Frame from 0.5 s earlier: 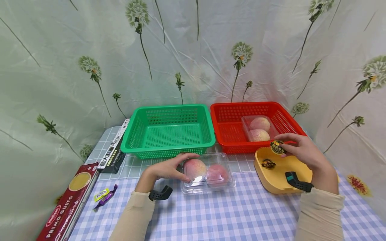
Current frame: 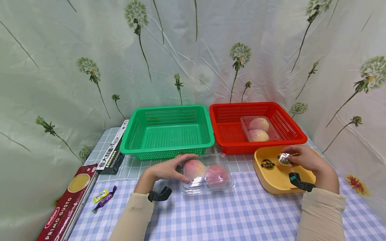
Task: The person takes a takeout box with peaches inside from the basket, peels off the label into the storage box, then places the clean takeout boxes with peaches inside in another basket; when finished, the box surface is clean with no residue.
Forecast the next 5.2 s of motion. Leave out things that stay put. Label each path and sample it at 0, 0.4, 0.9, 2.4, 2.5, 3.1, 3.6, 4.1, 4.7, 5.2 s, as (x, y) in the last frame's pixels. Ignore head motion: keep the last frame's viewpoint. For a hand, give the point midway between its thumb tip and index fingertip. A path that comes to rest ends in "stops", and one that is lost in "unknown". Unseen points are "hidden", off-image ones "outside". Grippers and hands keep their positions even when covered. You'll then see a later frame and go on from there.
clear plastic box with two peaches: (207, 175) (207, 175) (207, 175) (209, 182) (209, 184) (212, 179) (218, 168) (227, 137) (234, 122) (239, 124)
left hand: (192, 170) (192, 170) (192, 170) (193, 161) (193, 163) (199, 166) (201, 153) (205, 130) (226, 116) (235, 121)
right hand: (283, 157) (285, 160) (284, 157) (293, 134) stops

